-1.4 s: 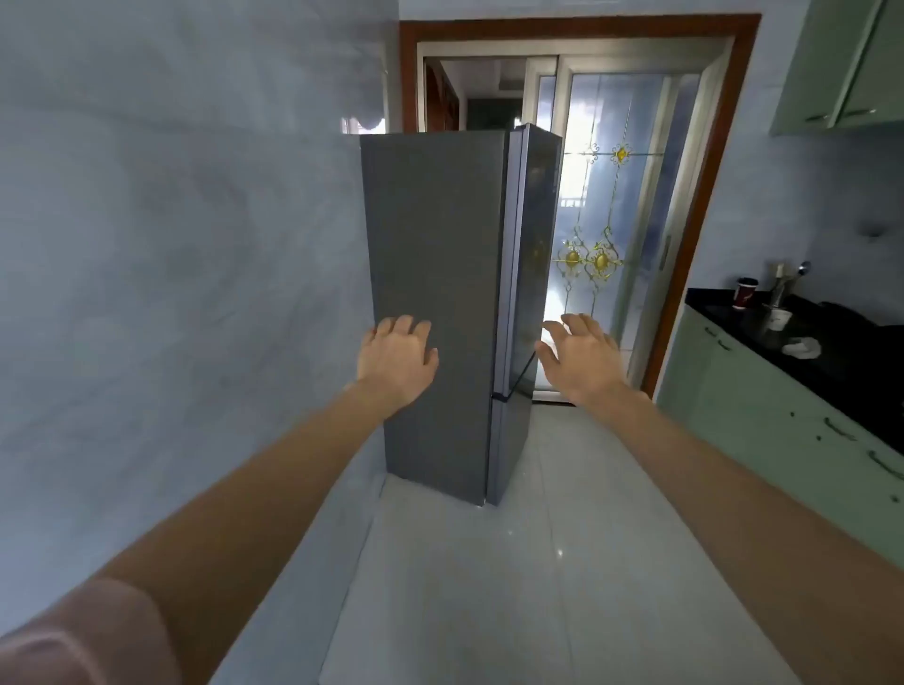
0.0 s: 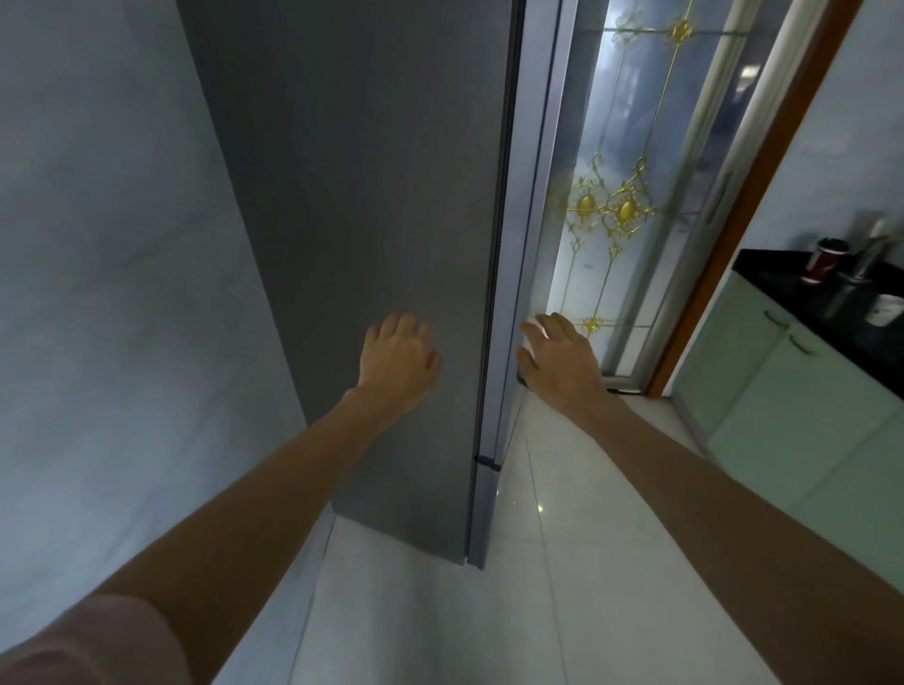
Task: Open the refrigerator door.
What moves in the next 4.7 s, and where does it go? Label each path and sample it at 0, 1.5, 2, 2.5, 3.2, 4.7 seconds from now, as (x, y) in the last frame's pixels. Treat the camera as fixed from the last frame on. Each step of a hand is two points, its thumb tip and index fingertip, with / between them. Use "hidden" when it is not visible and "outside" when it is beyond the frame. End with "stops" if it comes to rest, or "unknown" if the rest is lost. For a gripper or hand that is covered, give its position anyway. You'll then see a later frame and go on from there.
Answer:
gray upper refrigerator door: (525, 212) (561, 206) (576, 204) (613, 224) (638, 216) (663, 183)
left hand: (431, 349)/(422, 323) (481, 255)/(468, 213) (484, 258)/(468, 214) (485, 257)/(468, 216) (488, 257)/(465, 214) (733, 351)/(736, 329)
right hand: (522, 346)/(528, 325) (502, 240)/(505, 211) (519, 243)/(523, 211) (603, 255)/(619, 215) (675, 261)/(713, 220) (769, 240)/(808, 203)

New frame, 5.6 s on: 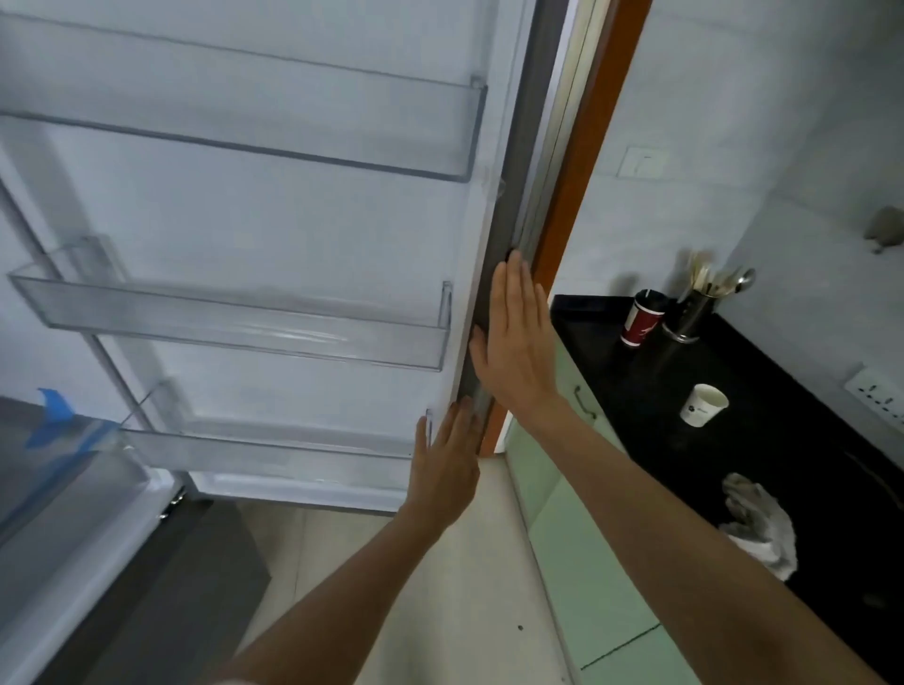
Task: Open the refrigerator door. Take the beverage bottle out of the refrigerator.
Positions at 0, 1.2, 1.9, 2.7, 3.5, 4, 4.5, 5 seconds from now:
gray upper refrigerator door: (275, 233) (249, 231) (250, 238) (250, 238) (250, 238) (250, 238) (250, 238) hidden
left hand: (468, 476)/(469, 427) (477, 364)/(464, 330) (447, 406)/(437, 375) (214, 597)/(165, 584) outside outside outside outside
right hand: (477, 321)/(503, 264) (457, 272)/(470, 227) (468, 337)/(467, 320) (376, 443)/(371, 419) (52, 481)/(53, 451) outside outside outside

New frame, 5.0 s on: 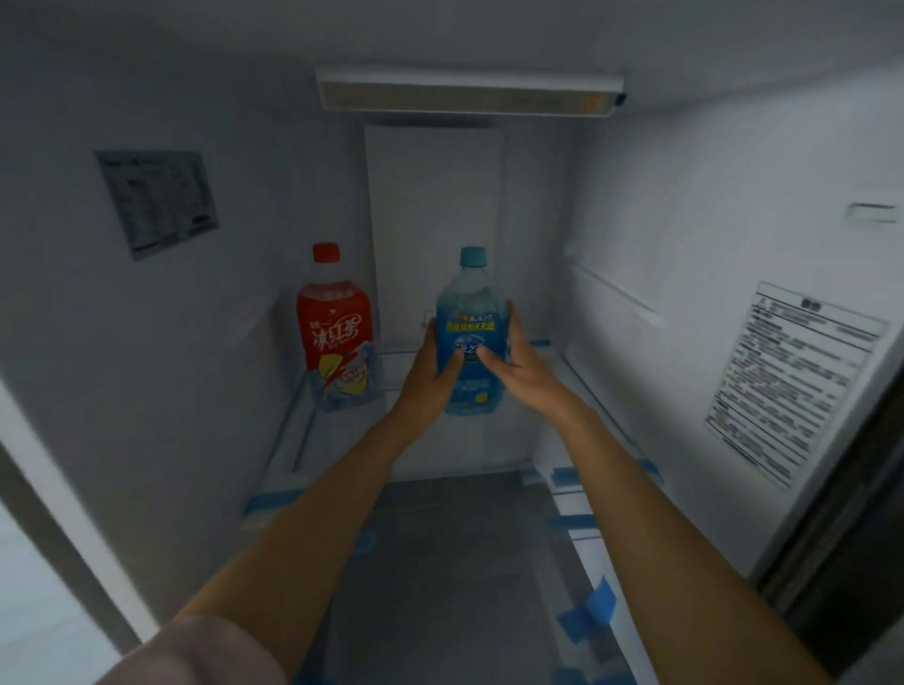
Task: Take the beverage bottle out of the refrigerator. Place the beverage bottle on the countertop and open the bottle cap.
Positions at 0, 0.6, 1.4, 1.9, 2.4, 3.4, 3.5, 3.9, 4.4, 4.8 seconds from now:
blue beverage bottle: (470, 342) (461, 341) outside hidden hidden hidden hidden hidden hidden hidden
teal bottle cap: (473, 257) (462, 229) hidden hidden hidden hidden hidden hidden hidden hidden
left hand: (463, 349)/(453, 319) (448, 344)/(436, 310) outside unknown
right hand: (469, 346)/(498, 305) (466, 338)/(492, 285) outside unknown

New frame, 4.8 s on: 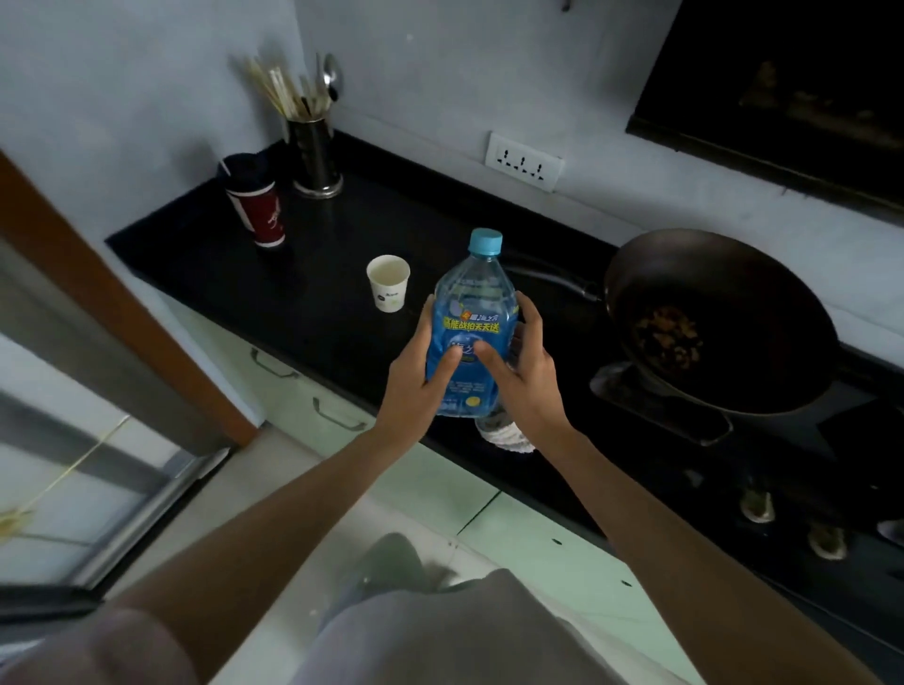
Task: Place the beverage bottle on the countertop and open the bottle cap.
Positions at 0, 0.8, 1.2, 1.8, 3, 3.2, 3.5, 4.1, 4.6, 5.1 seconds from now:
blue beverage bottle: (472, 335) (412, 314) (413, 323) stops
teal bottle cap: (486, 242) (435, 257) (439, 285) (434, 303) (418, 278) stops
left hand: (460, 342)/(434, 296) (401, 329)/(396, 273) (398, 345)/(402, 290) (393, 343)/(413, 295) (391, 344)/(415, 289) stops
right hand: (477, 341)/(512, 294) (411, 324)/(452, 291) (404, 336)/(452, 305) (401, 297)/(452, 277) (396, 272)/(425, 272) (396, 273)/(424, 271) (397, 279)/(420, 270) (388, 268)/(432, 266) (400, 271)/(405, 257) (395, 267)/(423, 264)

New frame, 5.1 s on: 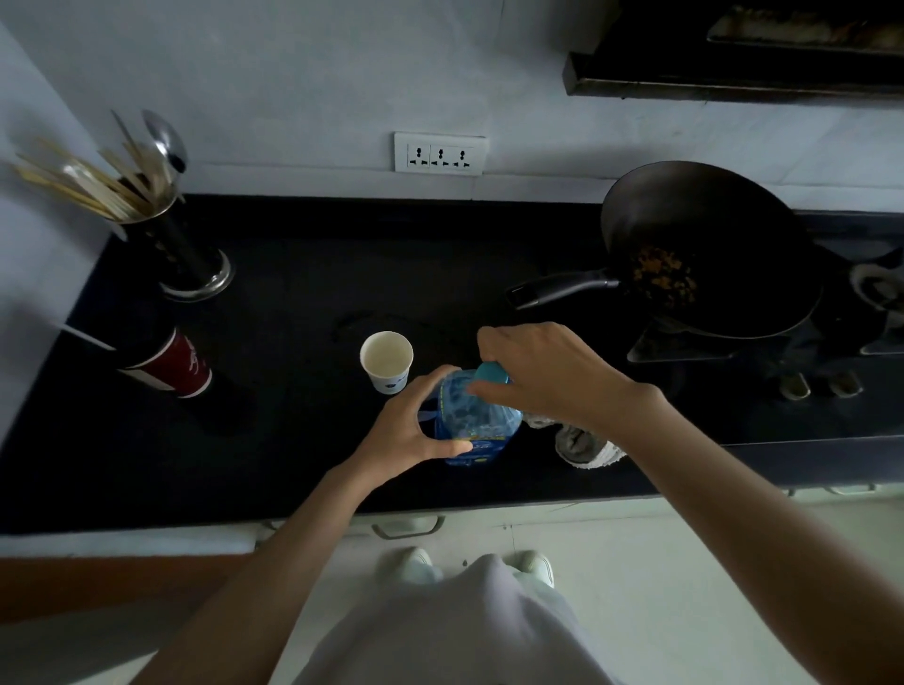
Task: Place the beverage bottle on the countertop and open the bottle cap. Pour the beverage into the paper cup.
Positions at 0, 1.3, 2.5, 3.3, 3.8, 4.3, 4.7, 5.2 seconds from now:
blue beverage bottle: (476, 418) (475, 416) (474, 416) (438, 421) (397, 430) (398, 430) (400, 427) (421, 414)
teal bottle cap: (490, 374) (491, 375) (490, 376) (513, 392) (465, 427) (465, 427) hidden hidden
left hand: (469, 444)/(459, 370) (467, 445)/(459, 369) (470, 442)/(459, 366) (437, 450)/(418, 374) (395, 464)/(372, 388) (396, 464)/(373, 387) (395, 470)/(361, 396) (408, 445)/(383, 382)
right hand: (463, 379)/(490, 358) (462, 391)/(482, 356) (464, 405)/(470, 338) (506, 407)/(517, 383) (466, 442)/(470, 415) (438, 463)/(448, 396) (414, 469)/(412, 390) (420, 450)/(440, 370)

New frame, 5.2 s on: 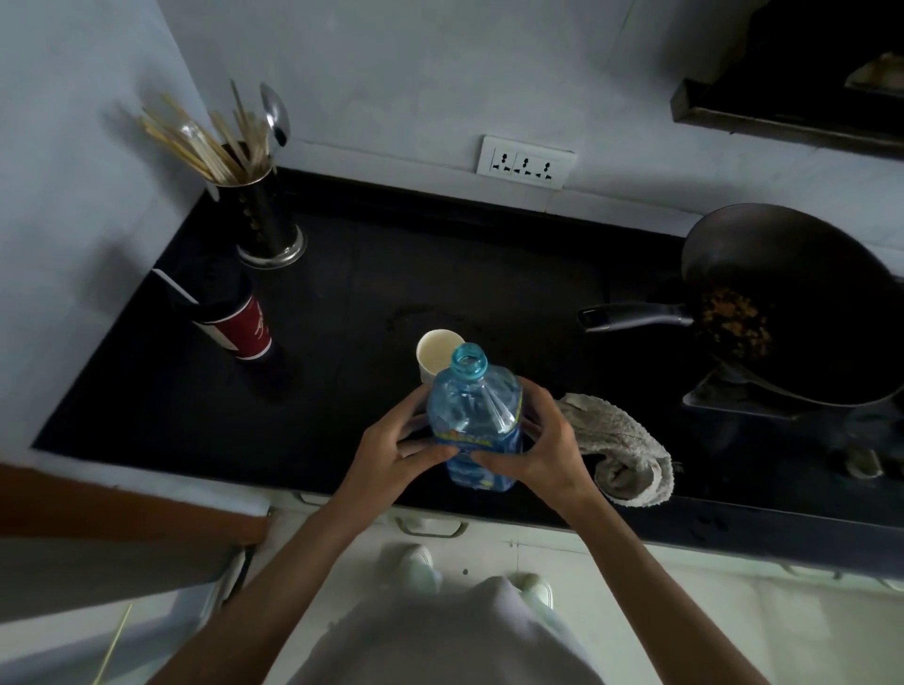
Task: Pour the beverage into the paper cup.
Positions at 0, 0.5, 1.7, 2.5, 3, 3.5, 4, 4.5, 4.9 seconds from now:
blue beverage bottle: (476, 419) (535, 407) (505, 410) (509, 425) (511, 429) (509, 432) (505, 431) (484, 399) (452, 396)
left hand: (458, 447)/(443, 380) (507, 424)/(493, 373) (478, 421)/(452, 385) (482, 437)/(457, 403) (484, 440)/(460, 404) (482, 442)/(457, 408) (480, 441)/(455, 405) (461, 417)/(434, 363) (430, 426)/(401, 367)
right hand: (471, 455)/(501, 378) (514, 430)/(570, 370) (486, 409)/(527, 367) (483, 418)/(521, 376) (485, 417)/(523, 376) (483, 421)/(522, 381) (483, 421)/(522, 379) (471, 416)/(519, 366) (444, 432)/(483, 368)

